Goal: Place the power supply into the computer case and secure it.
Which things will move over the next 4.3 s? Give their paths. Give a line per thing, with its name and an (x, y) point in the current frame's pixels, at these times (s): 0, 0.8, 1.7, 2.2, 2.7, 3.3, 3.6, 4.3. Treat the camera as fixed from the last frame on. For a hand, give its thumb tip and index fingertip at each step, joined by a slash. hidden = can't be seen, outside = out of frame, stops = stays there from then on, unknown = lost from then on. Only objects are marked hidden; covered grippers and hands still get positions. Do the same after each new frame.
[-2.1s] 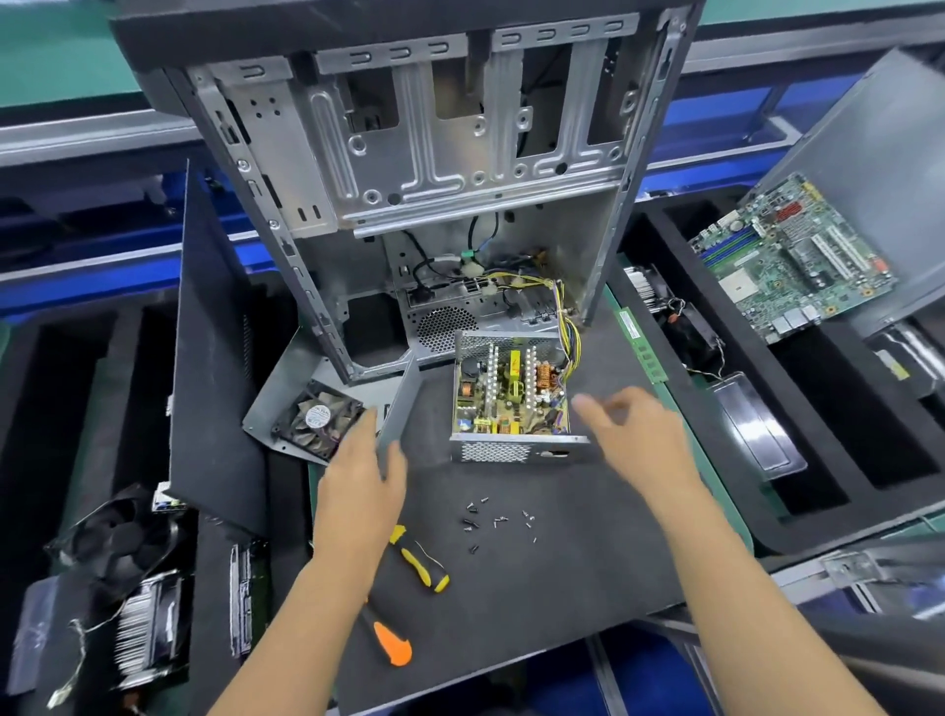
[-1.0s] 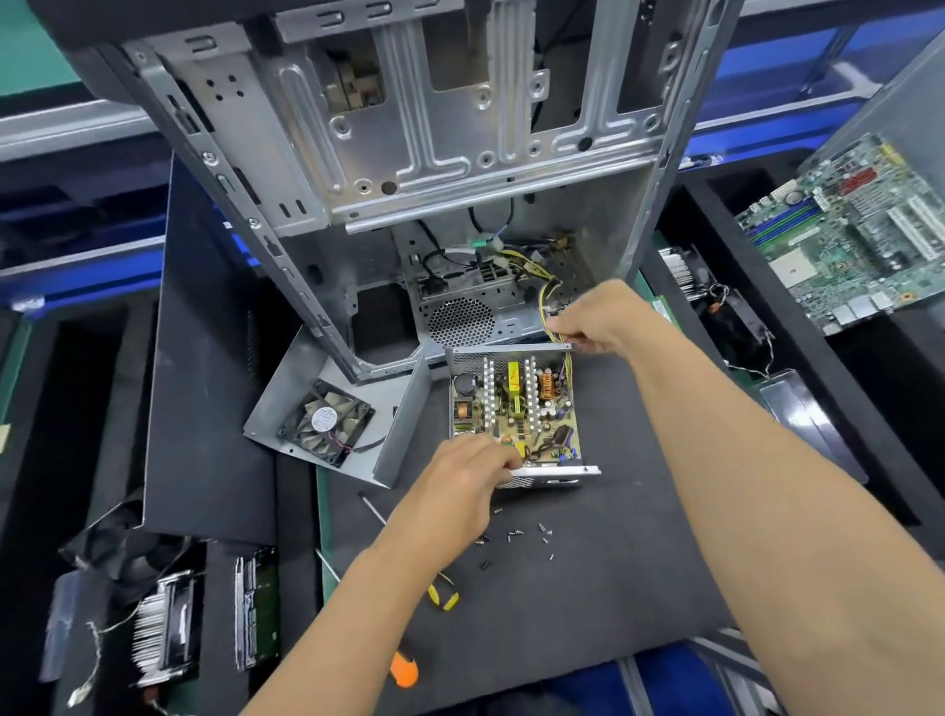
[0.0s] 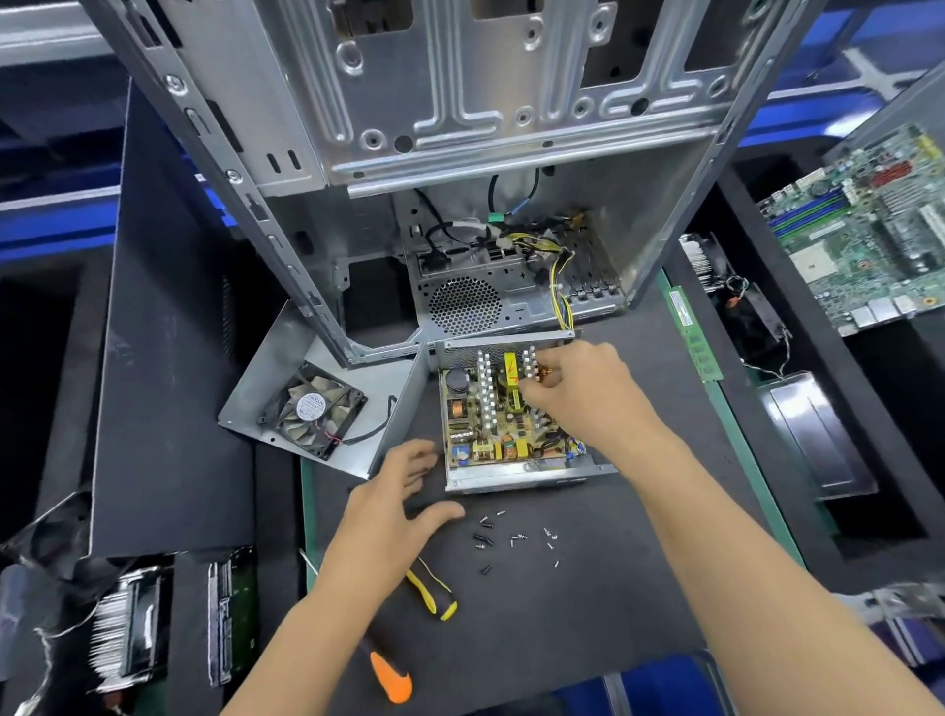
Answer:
bunch of small silver screws: (534, 537) (534, 537) (534, 537) (534, 537) (534, 537) (534, 537) (534, 537) (488, 531)
left hand: (461, 511)/(438, 448) (450, 492)/(428, 423) (456, 494)/(435, 422) (385, 436)/(371, 423) (347, 471)/(354, 464) (350, 517)/(361, 507) (346, 527)/(357, 515) (472, 540)/(481, 541)
right hand: (526, 376)/(545, 369) (529, 371)/(535, 368) (525, 370)/(533, 366) (549, 349)/(550, 357) (543, 541)/(569, 529) (512, 549)/(512, 545) (486, 556)/(489, 553) (525, 535)/(507, 519)

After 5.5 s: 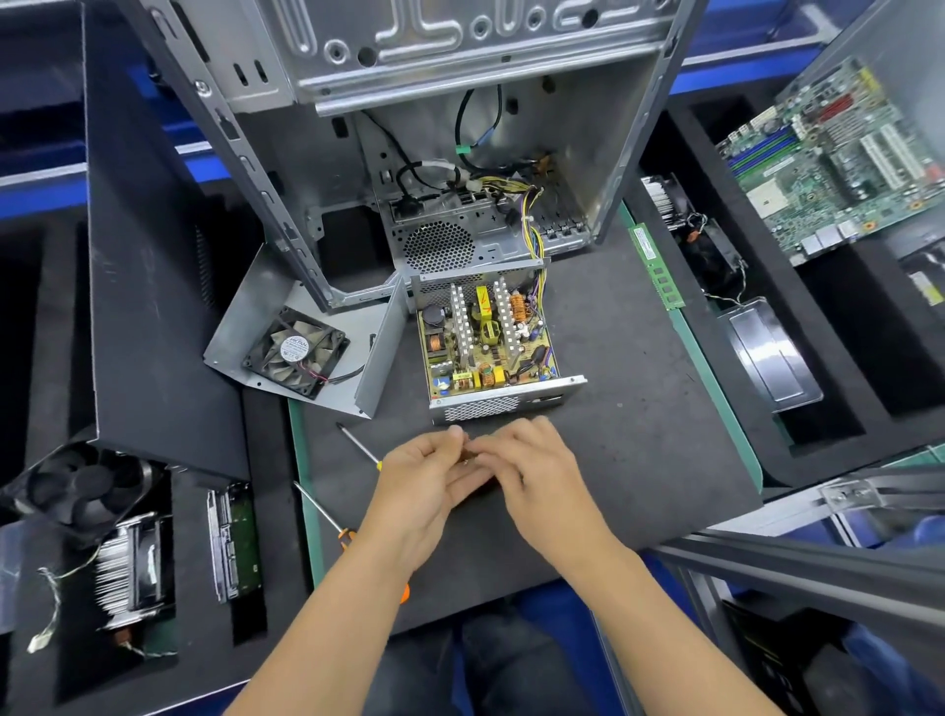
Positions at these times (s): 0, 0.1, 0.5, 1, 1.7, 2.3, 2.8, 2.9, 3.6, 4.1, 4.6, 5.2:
bunch of small silver screws: hidden hidden (431, 461) (426, 456) (405, 456) (420, 453) (418, 458) (417, 459) (413, 466) (423, 469) stops
left hand: (459, 430)/(475, 442) (445, 436)/(455, 440) (431, 436)/(447, 438) (409, 418)/(442, 435) (387, 408)/(429, 432) (419, 449)/(433, 439) (411, 439)/(418, 435) (410, 437)/(416, 433) (374, 413)/(432, 441) (369, 411)/(442, 437) (399, 417)/(446, 439) (419, 455)/(429, 443)
right hand: (491, 449)/(475, 441) (510, 443)/(503, 430) (509, 445)/(507, 445) (492, 445)/(490, 436) (468, 453)/(477, 445) (572, 429)/(562, 419) (531, 467)/(535, 463) (521, 472)/(529, 464) (463, 453)/(467, 441) (442, 466)/(442, 453) (463, 447)/(452, 447) (445, 444)/(437, 429)

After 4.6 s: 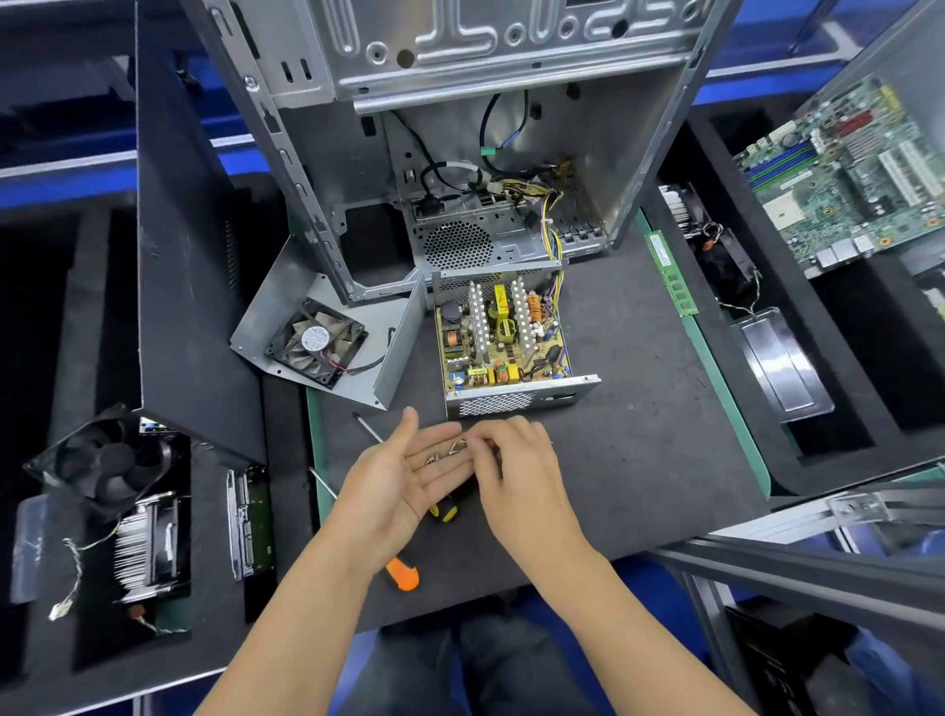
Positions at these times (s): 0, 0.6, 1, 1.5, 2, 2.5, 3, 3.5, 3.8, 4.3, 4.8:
yellow and black screwdriver: (442, 509) (442, 509) (428, 478) (564, 389) (568, 377) (571, 332) (582, 327) (598, 316) (663, 293) (625, 297) (622, 293)
left hand: (415, 408)/(460, 432) (434, 446)/(444, 435) (349, 433)/(361, 427) (428, 424)/(438, 409) (437, 404)/(449, 389) (446, 396)/(454, 380) (458, 377)/(468, 362) (443, 356)/(463, 357) (424, 346)/(441, 360) (543, 402)/(519, 379) (546, 411)/(510, 402)
right hand: (476, 440)/(466, 439) (460, 436)/(452, 421) (434, 493)/(435, 475) (609, 373)/(591, 391) (607, 361)/(592, 380) (557, 324)/(560, 341) (562, 314)/(550, 352) (586, 302)/(564, 349) (650, 280)/(628, 324) (602, 303)/(609, 345) (597, 302)/(605, 335)

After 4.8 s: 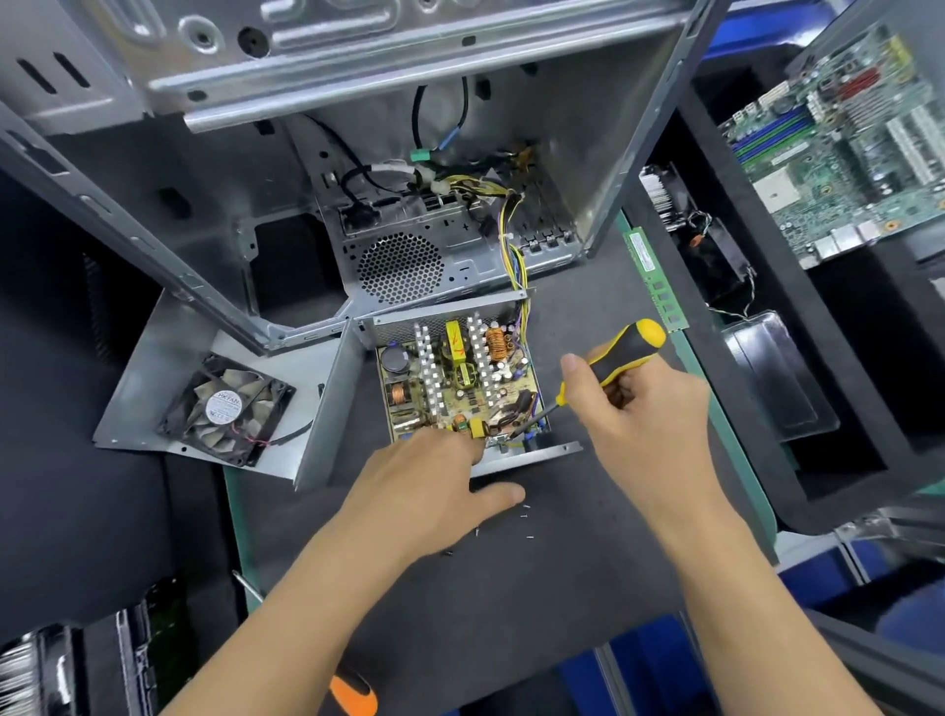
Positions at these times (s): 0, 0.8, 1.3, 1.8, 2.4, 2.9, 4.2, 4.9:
yellow and black screwdriver: (608, 360) (585, 367) (570, 375) (565, 375) (551, 381) (553, 394) (545, 408) (534, 403)
left hand: (518, 482)/(476, 460) (510, 482)/(500, 446) (507, 482)/(500, 453) (506, 482)/(499, 451) (506, 478)/(505, 448) (507, 477)/(506, 445) (472, 470)/(498, 431) (467, 474)/(506, 439)
right hand: (574, 358)/(586, 390) (549, 370)/(572, 395) (537, 379)/(554, 396) (527, 382)/(562, 403) (506, 399)/(542, 406) (518, 409)/(538, 362) (536, 406)/(552, 399) (528, 408)/(551, 402)

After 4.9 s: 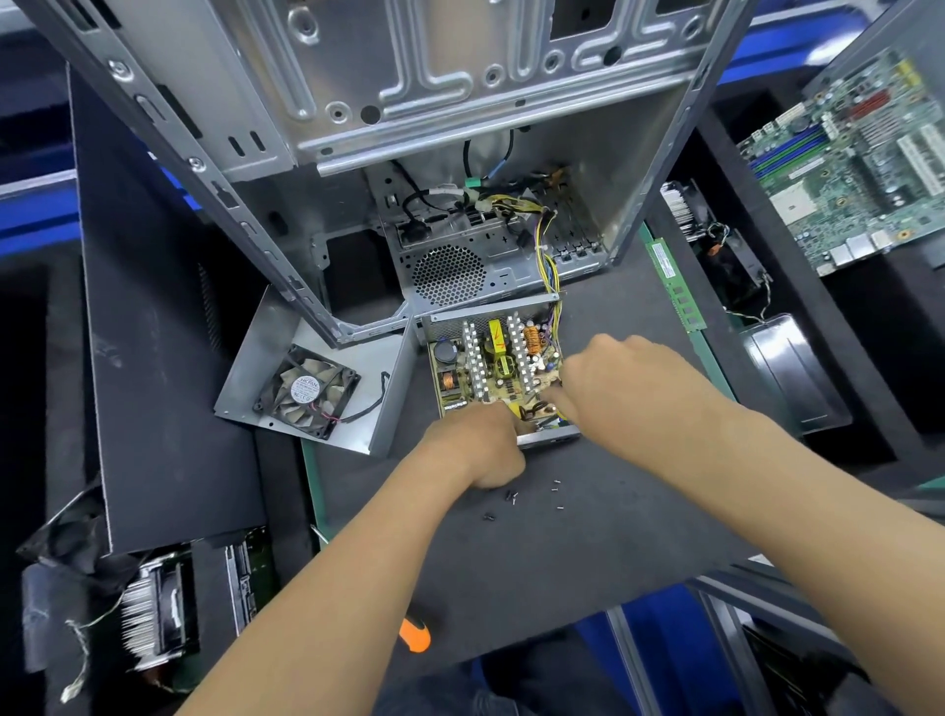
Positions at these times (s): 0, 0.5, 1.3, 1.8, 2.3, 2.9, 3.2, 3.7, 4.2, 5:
right hand: (560, 390)/(580, 386) (566, 383)/(569, 383) (578, 390)/(584, 393) (567, 385)/(568, 390) (582, 405)/(559, 401) (545, 394)/(578, 388) (587, 394)/(566, 392) (609, 409)/(593, 414) (573, 398)/(580, 398) (580, 394)/(587, 389)

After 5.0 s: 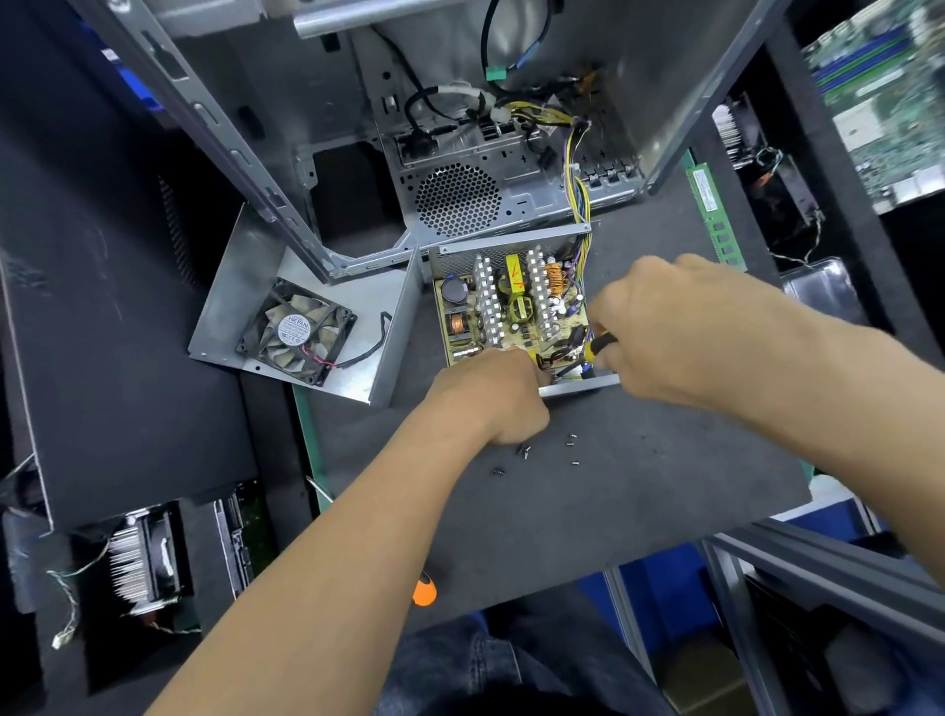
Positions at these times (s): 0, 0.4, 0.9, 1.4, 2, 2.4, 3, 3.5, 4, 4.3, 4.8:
yellow and black screwdriver: (602, 344) (613, 345) (694, 274) (584, 329) (571, 339) (566, 347) (567, 356) (587, 292) (590, 297) (709, 263) (745, 295)
left hand: (514, 405)/(556, 373) (522, 402)/(557, 369) (430, 347)/(473, 313) (421, 336)/(439, 332) (414, 334)/(435, 330) (418, 337)/(437, 335) (421, 339)/(439, 335) (434, 343)/(446, 330) (460, 355)/(461, 331) (437, 331)/(459, 341) (596, 362)/(577, 356)
right hand: (614, 344)/(624, 337) (609, 343)/(643, 341) (673, 238)/(661, 288) (577, 305)/(645, 349) (553, 320)/(608, 364) (543, 327)/(616, 374) (549, 318)/(572, 399) (589, 286)/(598, 278) (603, 270)/(589, 290) (732, 230)/(727, 249) (749, 278)/(763, 283)

